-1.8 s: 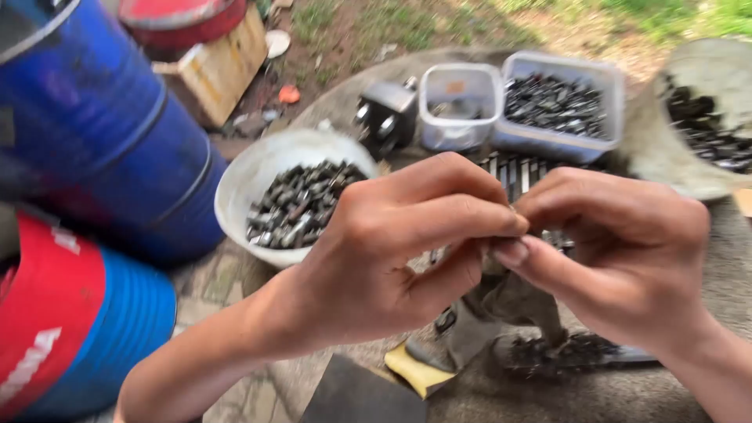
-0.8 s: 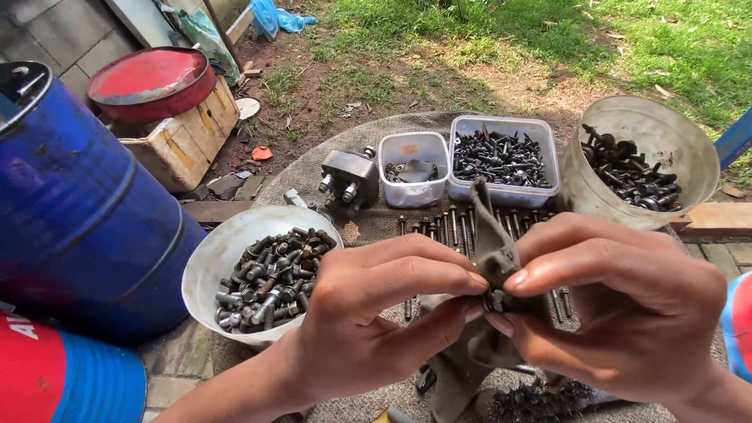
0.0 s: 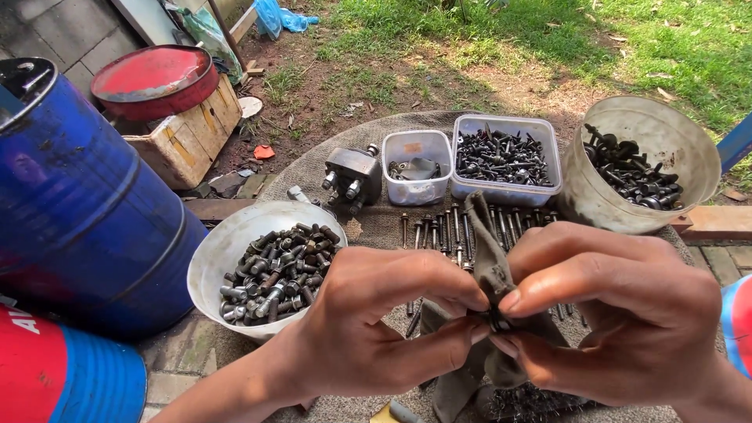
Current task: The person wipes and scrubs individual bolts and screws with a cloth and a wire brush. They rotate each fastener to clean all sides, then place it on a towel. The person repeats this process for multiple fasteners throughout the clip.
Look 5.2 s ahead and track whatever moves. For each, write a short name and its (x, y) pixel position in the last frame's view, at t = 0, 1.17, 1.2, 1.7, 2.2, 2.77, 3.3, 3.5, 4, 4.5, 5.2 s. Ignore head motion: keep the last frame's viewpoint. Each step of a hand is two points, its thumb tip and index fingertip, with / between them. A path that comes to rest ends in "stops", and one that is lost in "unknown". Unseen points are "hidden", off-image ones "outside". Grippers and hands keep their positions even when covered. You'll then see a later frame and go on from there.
short dark bolt with washer: (498, 321) (487, 279) (487, 278) (482, 277) (485, 286) (492, 287) (488, 282) (486, 277) (481, 258) (480, 256) (474, 261)
dirty olive-grey cloth: (484, 341) (482, 340) (485, 340) (488, 347) (505, 354) (515, 341) (508, 346) (502, 346) (480, 333) (467, 345) (450, 351)
left hand: (489, 325)/(482, 300) (468, 300)/(467, 288) (467, 304)/(468, 290) (471, 315)/(474, 295) (477, 322)/(480, 309) (474, 312)/(474, 303) (472, 289)/(485, 263) (470, 288)/(477, 268) (465, 283)/(468, 261) (460, 286)/(469, 265) (448, 297)/(467, 275)
right hand: (501, 329)/(511, 303) (511, 296)/(510, 270) (510, 294)/(510, 271) (499, 278)/(495, 267) (504, 276)/(500, 273) (522, 274)/(520, 274) (502, 277)/(505, 271) (501, 266)/(503, 265) (493, 253)/(490, 255) (491, 260)/(489, 261) (487, 275)/(485, 274)

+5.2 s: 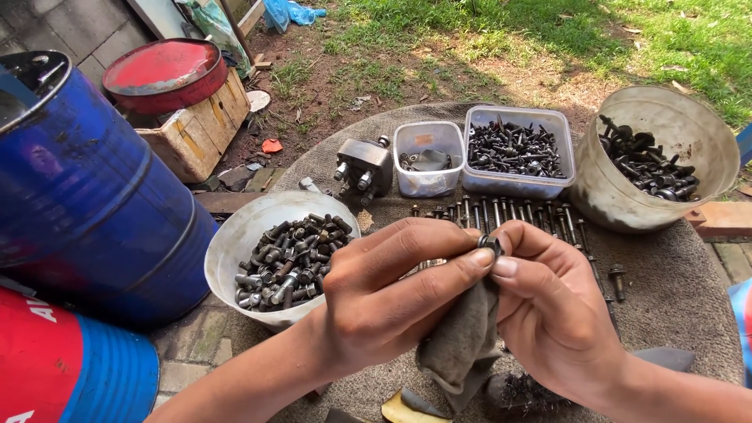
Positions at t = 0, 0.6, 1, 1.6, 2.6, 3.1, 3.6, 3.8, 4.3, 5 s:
short dark bolt with washer: (490, 247) (486, 260) (495, 272) (493, 266) (484, 266) (489, 273) (484, 264) (487, 272) stops
dirty olive-grey cloth: (465, 335) (497, 322) (479, 335) (489, 342) (500, 336) (499, 339) (491, 349) (501, 351) (503, 346) (509, 347)
left hand: (465, 279)/(484, 258) (477, 293)/(473, 270) (481, 282)/(487, 253) (477, 300)/(484, 269) (484, 269)/(485, 243) (491, 280)/(485, 261) (489, 270)/(480, 253) (487, 274)/(482, 261) (489, 281)/(483, 258) (483, 275)/(492, 240)
right hand: (501, 263)/(499, 261) (516, 266)/(524, 264) (515, 282)/(526, 271) (509, 268)/(502, 264) (510, 265)/(508, 263) (510, 267)/(513, 267) (492, 286)/(508, 297) (512, 285)/(525, 284) (506, 275)/(524, 276) (526, 284)/(539, 280)

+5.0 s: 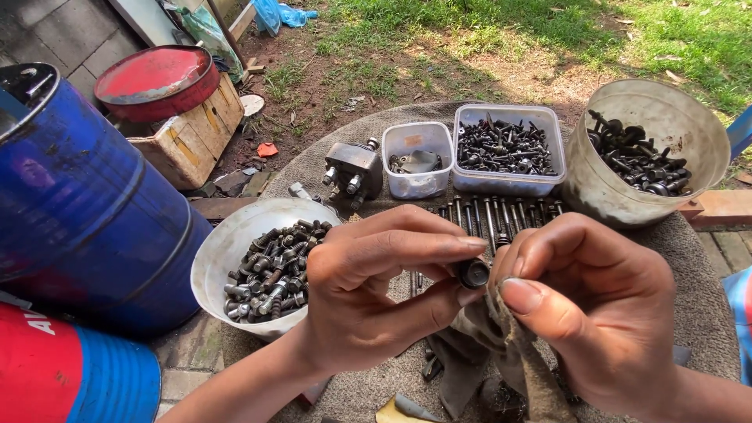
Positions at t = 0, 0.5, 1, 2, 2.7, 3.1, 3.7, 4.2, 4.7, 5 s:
short dark bolt with washer: (474, 274) (483, 291) (494, 310) (504, 383) (491, 352) (494, 355) (496, 349) (487, 329) (476, 316) (484, 324)
dirty olive-grey cloth: (496, 352) (500, 356) (517, 363) (496, 351) (488, 368) (491, 372) (485, 375) (488, 366) (483, 360) (489, 356)
left hand: (467, 280)/(473, 245) (477, 303)/(469, 274) (482, 315)/(484, 295) (480, 390)/(525, 288) (478, 369)/(469, 302) (489, 379)/(479, 316) (486, 363)/(475, 326) (476, 344)/(427, 312) (474, 333)/(484, 263) (476, 342)/(490, 280)
right hand: (512, 288)/(525, 283) (509, 288)/(527, 285) (512, 288)/(536, 286) (492, 366)/(520, 343) (515, 340)/(506, 334) (529, 384)/(502, 362) (484, 360)/(507, 336) (502, 314)/(514, 321) (516, 302)/(506, 281) (533, 299)/(524, 282)

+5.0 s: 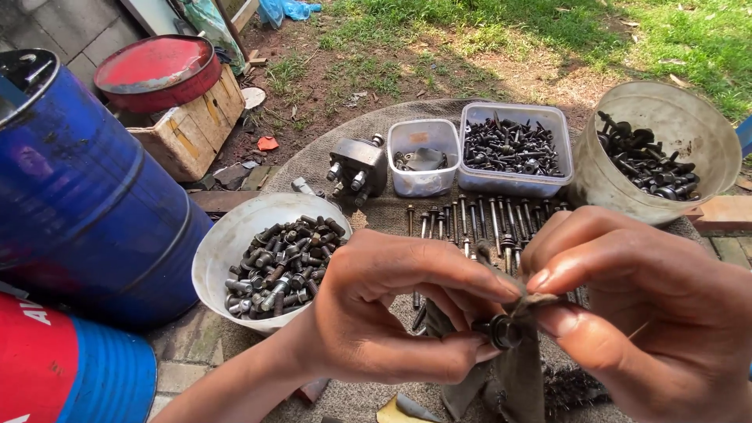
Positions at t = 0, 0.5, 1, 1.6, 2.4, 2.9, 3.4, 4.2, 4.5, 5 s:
short dark bolt with washer: (502, 331) (498, 339) (504, 346) (520, 355) (520, 255) (510, 249) (494, 248) (490, 251) (489, 255) (507, 295)
dirty olive-grey cloth: (505, 364) (486, 378) (484, 383) (495, 387) (479, 344) (477, 349) (476, 332) (486, 338) (481, 341) (504, 360)
left hand: (492, 349)/(509, 286) (490, 355)/(473, 286) (492, 363)/(481, 289) (501, 362)/(509, 322) (491, 288)/(507, 271) (482, 285)/(506, 262) (479, 275)/(487, 253) (480, 271)/(486, 253) (477, 279)/(488, 265) (486, 305)/(500, 297)
right hand: (551, 306)/(543, 289) (505, 349)/(512, 315) (499, 351)/(528, 333) (516, 359)/(542, 347) (511, 272)/(547, 260) (500, 268)/(532, 260) (506, 259)/(515, 244) (505, 256)/(516, 247) (508, 251)/(521, 257) (522, 290)/(528, 300)

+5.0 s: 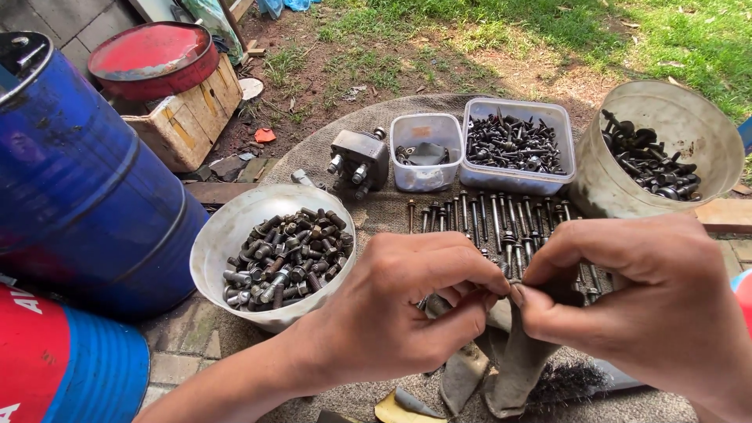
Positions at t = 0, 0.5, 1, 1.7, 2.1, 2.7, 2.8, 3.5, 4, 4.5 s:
short dark bolt with washer: (510, 288) (498, 273) (501, 276) (505, 259) (498, 252) (512, 280) (501, 284) (487, 323) stops
dirty olive-grey cloth: (505, 352) (502, 343) (493, 342) (481, 342) (494, 333) (487, 341) (485, 344) (496, 364) (494, 374) (496, 372)
left hand: (489, 298)/(504, 290) (485, 288)/(496, 277) (488, 287)/(498, 276) (488, 280)/(500, 264) (482, 271)/(494, 254) (484, 293)/(507, 280) (483, 297)/(493, 259) (465, 339)/(525, 280) (473, 345)/(522, 298) (474, 336)/(503, 296)
right hand: (525, 284)/(531, 294) (510, 265)/(533, 274) (511, 267)/(532, 257) (506, 273)/(519, 275) (532, 274)/(542, 262) (515, 276)/(534, 268) (509, 281)/(535, 276) (494, 318)/(478, 299) (500, 322)/(503, 329) (499, 327)/(512, 325)

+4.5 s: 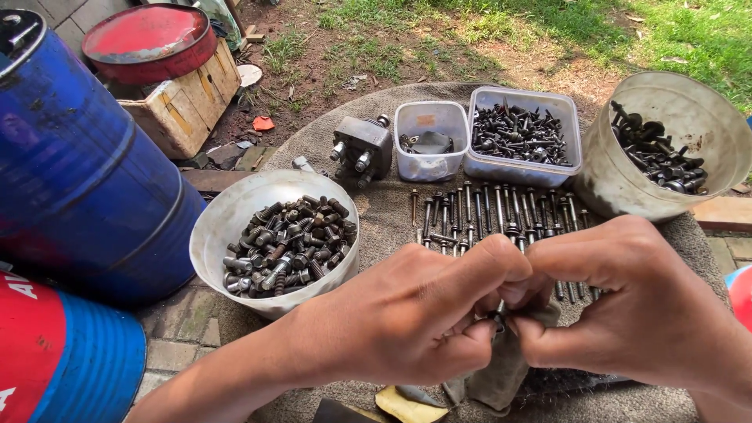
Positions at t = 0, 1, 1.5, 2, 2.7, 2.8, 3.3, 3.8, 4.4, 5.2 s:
short dark bolt with washer: (497, 320) (496, 277) (515, 272) (513, 279) (504, 258) (489, 242) (497, 248) (488, 250) (490, 254) (483, 254)
dirty olive-grey cloth: (503, 364) (481, 336) (483, 335) (487, 344) (490, 326) (499, 319) (486, 316) (484, 318) (483, 317) (483, 324)
left hand: (482, 327)/(514, 287) (486, 282)/(510, 261) (503, 300)/(528, 246) (506, 300)/(525, 255) (507, 286)/(527, 232) (500, 269)/(508, 221) (501, 266)/(510, 220) (500, 269)/(497, 231) (498, 271)/(489, 244) (498, 265)/(485, 243)
right hand: (505, 319)/(519, 317) (494, 301)/(496, 256) (527, 300)/(524, 256) (528, 305)/(509, 278) (531, 278)/(517, 249) (543, 256)/(527, 234) (538, 295)/(549, 231) (523, 268)/(543, 224) (523, 270)/(530, 254) (514, 273)/(517, 248)

